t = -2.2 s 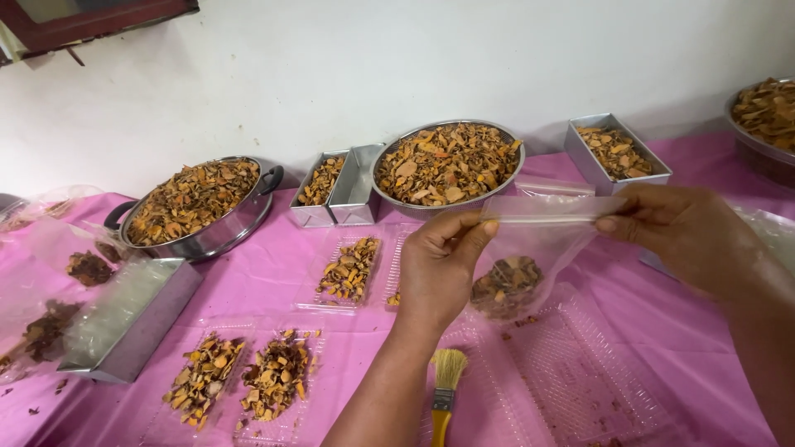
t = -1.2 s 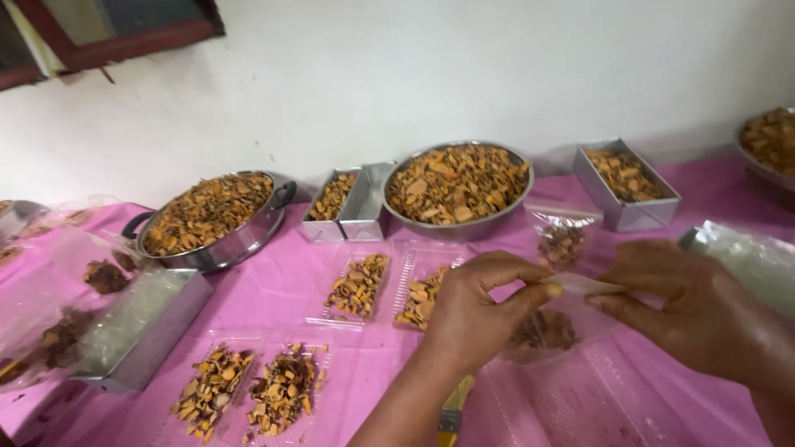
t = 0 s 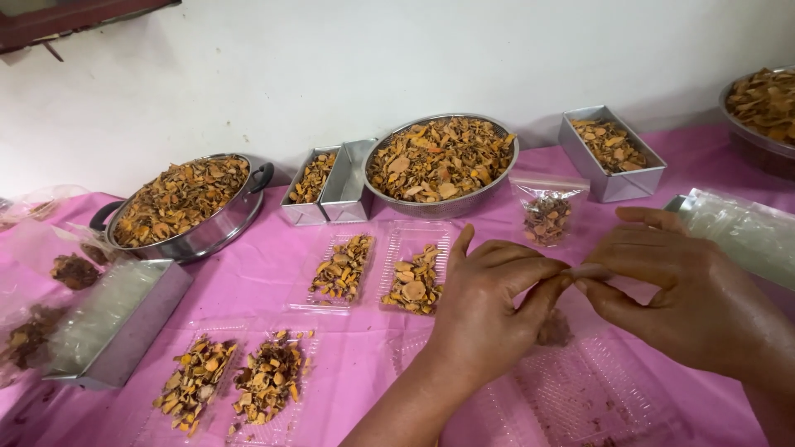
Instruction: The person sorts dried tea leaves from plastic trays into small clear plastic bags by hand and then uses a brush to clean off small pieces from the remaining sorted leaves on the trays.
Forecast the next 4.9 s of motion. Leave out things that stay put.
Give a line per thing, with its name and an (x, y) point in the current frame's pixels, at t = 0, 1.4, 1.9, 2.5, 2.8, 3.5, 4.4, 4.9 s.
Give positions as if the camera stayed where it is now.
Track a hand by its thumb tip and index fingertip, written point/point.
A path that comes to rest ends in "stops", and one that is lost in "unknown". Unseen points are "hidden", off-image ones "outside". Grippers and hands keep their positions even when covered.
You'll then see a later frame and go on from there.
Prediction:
clear zip bag of dried pieces: (562, 310) (532, 294) (528, 285) (549, 250) (550, 280) (552, 287) (551, 225) (553, 235)
left hand: (565, 282)/(569, 278) (523, 252)/(529, 239) (499, 238)/(503, 222) (556, 277)/(546, 237) (550, 260)/(551, 257) (543, 259)/(546, 240) (551, 278)/(534, 224) (544, 275)/(534, 240)
right hand: (583, 286)/(571, 285) (594, 249)/(592, 246) (607, 230)/(596, 216) (556, 267)/(534, 243) (551, 257)/(535, 236) (548, 257)/(541, 239) (574, 263)/(558, 173) (556, 247)/(543, 215)

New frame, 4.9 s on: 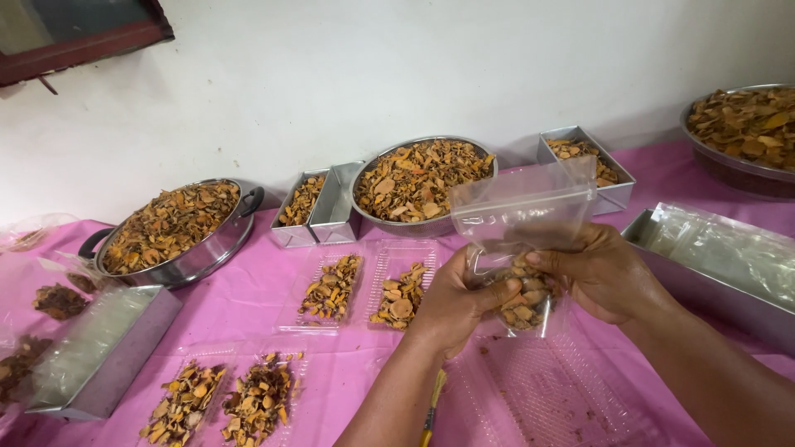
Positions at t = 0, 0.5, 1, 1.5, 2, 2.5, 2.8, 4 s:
clear zip bag of dried pieces: (524, 248) (525, 253) (519, 269) (513, 280) (516, 281) (518, 281) (518, 287) (518, 297)
left hand: (516, 287)/(507, 254) (519, 281)/(510, 260) (507, 284)/(486, 258) (507, 263)/(504, 254) (511, 267)/(509, 260) (506, 265)/(509, 251) (511, 267)/(512, 262) (500, 259)/(493, 244)
right hand: (528, 260)/(514, 230) (533, 257)/(522, 234) (525, 267)/(523, 240) (510, 282)/(508, 257) (501, 285)/(502, 260) (531, 247)/(520, 272) (519, 253)/(520, 274) (516, 257)/(509, 244)

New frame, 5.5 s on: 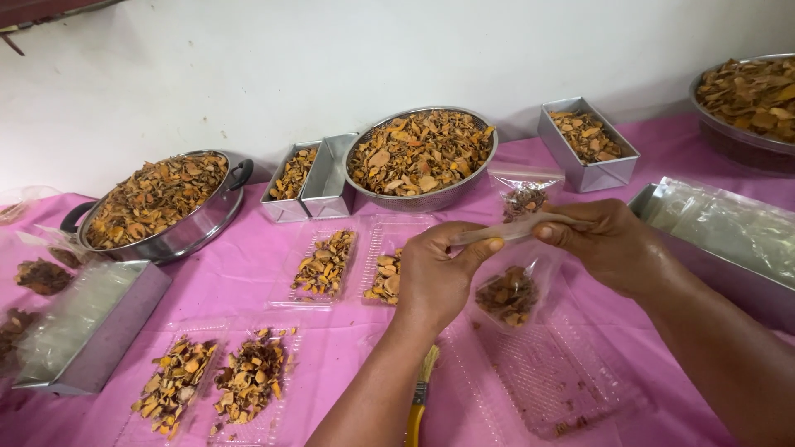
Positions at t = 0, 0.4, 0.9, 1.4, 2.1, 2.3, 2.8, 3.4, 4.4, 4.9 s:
clear zip bag of dried pieces: (512, 271) (517, 267) (507, 257) (514, 273) (509, 252) (502, 248) (519, 206) (513, 205) (508, 200) (508, 200)
yellow-handled paintbrush: (420, 394) (420, 394) (420, 394) (420, 394) (420, 394) (420, 394) (420, 394) (420, 394) (429, 435) (493, 300)
left hand: (499, 240)/(497, 230) (489, 232)/(489, 218) (469, 224)/(468, 217) (478, 231)/(478, 229) (466, 219)/(466, 215) (453, 213)/(452, 202) (465, 235)/(445, 195) (417, 277)/(408, 239) outside outside
right hand: (541, 233)/(526, 218) (554, 220)/(543, 206) (560, 208)/(553, 195) (550, 228)/(541, 207) (570, 200)/(566, 191) (539, 231)/(520, 229) (543, 203)/(540, 207) (531, 229)/(530, 227) (451, 444)/(424, 434) (502, 287)/(482, 266)

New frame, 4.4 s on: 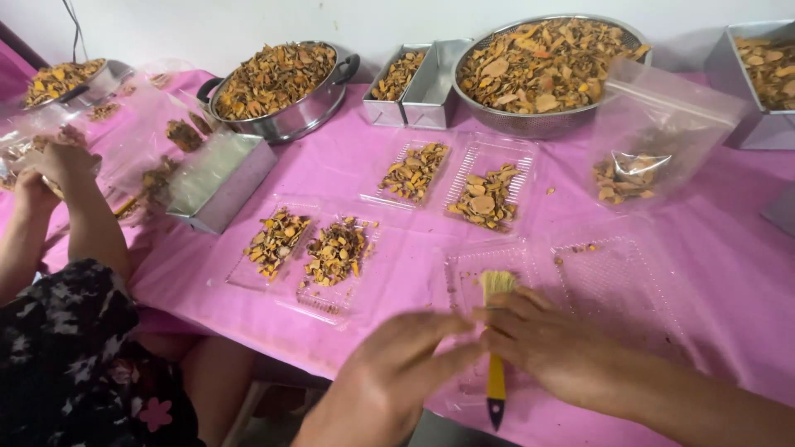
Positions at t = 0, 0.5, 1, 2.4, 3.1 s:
yellow-handled paintbrush: (497, 341) (626, 212) (662, 215) (672, 154) (442, 302)
empty clear plastic clamshell tray: (553, 310) (570, 315) (573, 304) (423, 260) (328, 152)
left hand: (453, 360)/(481, 344) (566, 427)/(584, 391) (633, 402)/(623, 331) (354, 343)/(391, 308) (309, 184)/(329, 169)
right hand: (507, 361)/(483, 346) (620, 223)/(600, 198) (657, 219)/(636, 196) (658, 182)/(658, 173) (439, 331)/(415, 311)

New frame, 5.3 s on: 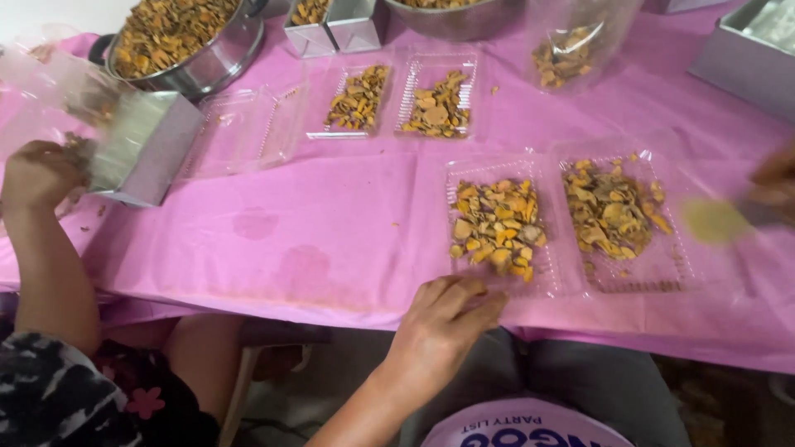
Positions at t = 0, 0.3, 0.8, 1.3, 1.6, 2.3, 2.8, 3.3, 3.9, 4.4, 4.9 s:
yellow-handled paintbrush: (760, 211) (540, 160) (505, 180) (546, 184) (546, 183) (547, 143) (553, 196) (592, 196) (598, 210) (564, 230) (570, 209)
clear clamshell tray of dried pieces: (556, 223) (580, 229) (577, 228) (587, 224) (584, 224) (576, 226) (584, 220) (569, 224) stops
left hand: (494, 312)/(501, 297) (502, 302)/(512, 287) (518, 299)/(503, 281) (518, 300)/(498, 291) (516, 296)/(491, 273) (514, 295)/(450, 220) (518, 299)/(449, 217) (474, 231)/(489, 213) (462, 216)/(475, 210) (472, 205)/(476, 210) (482, 205)/(484, 207)
right hand: (752, 188)/(732, 181) (537, 179)/(519, 157) (501, 190)/(483, 184) (532, 201)/(523, 196) (534, 198)/(545, 205) (532, 155)/(529, 150) (547, 202)/(541, 202) (593, 207)/(586, 185) (609, 222)/(595, 190) (571, 239)/(563, 217) (584, 196)/(577, 194)

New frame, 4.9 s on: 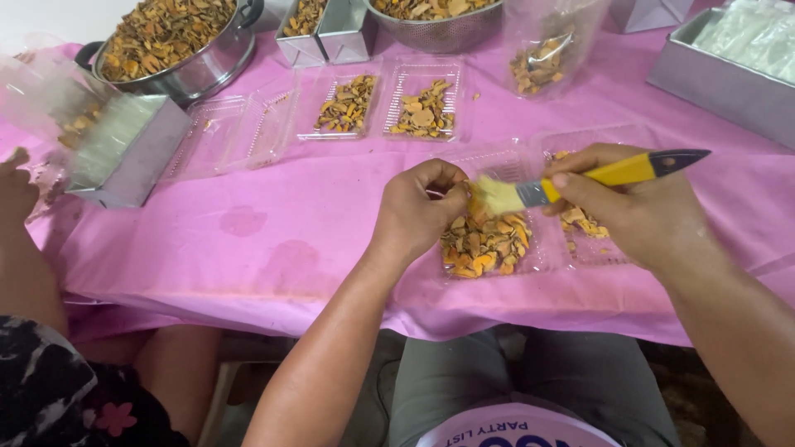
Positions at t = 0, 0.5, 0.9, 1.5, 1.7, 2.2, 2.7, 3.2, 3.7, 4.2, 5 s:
yellow-handled paintbrush: (544, 191) (615, 180) (597, 195) (606, 199) (581, 199) (567, 183) (622, 189) (629, 198) (630, 208) (631, 210) (583, 222)
yellow-orange dried slice: (475, 199) (479, 176) (479, 176) (479, 176) (479, 176) hidden hidden hidden hidden hidden hidden
orange-brown dried slice: hidden hidden hidden hidden hidden (484, 186) (484, 166) stops
left hand: (463, 192)/(465, 193) (439, 176)/(457, 171) (470, 215)/(470, 222) (460, 224)/(472, 218) (476, 201)/(481, 204) (477, 187)/(481, 190) (459, 164)/(469, 171) (441, 170)/(462, 166) (493, 225)/(519, 226) (457, 224)/(478, 234) (481, 196)/(482, 190)
right hand: (555, 179)/(549, 178) (628, 169)/(624, 164) (609, 186)/(604, 179) (624, 193)/(615, 182) (593, 207)/(587, 188) (587, 179)/(577, 167) (646, 178)/(639, 174) (653, 188)/(646, 183) (655, 201)/(643, 191) (657, 203)/(643, 193) (580, 226)/(575, 213)

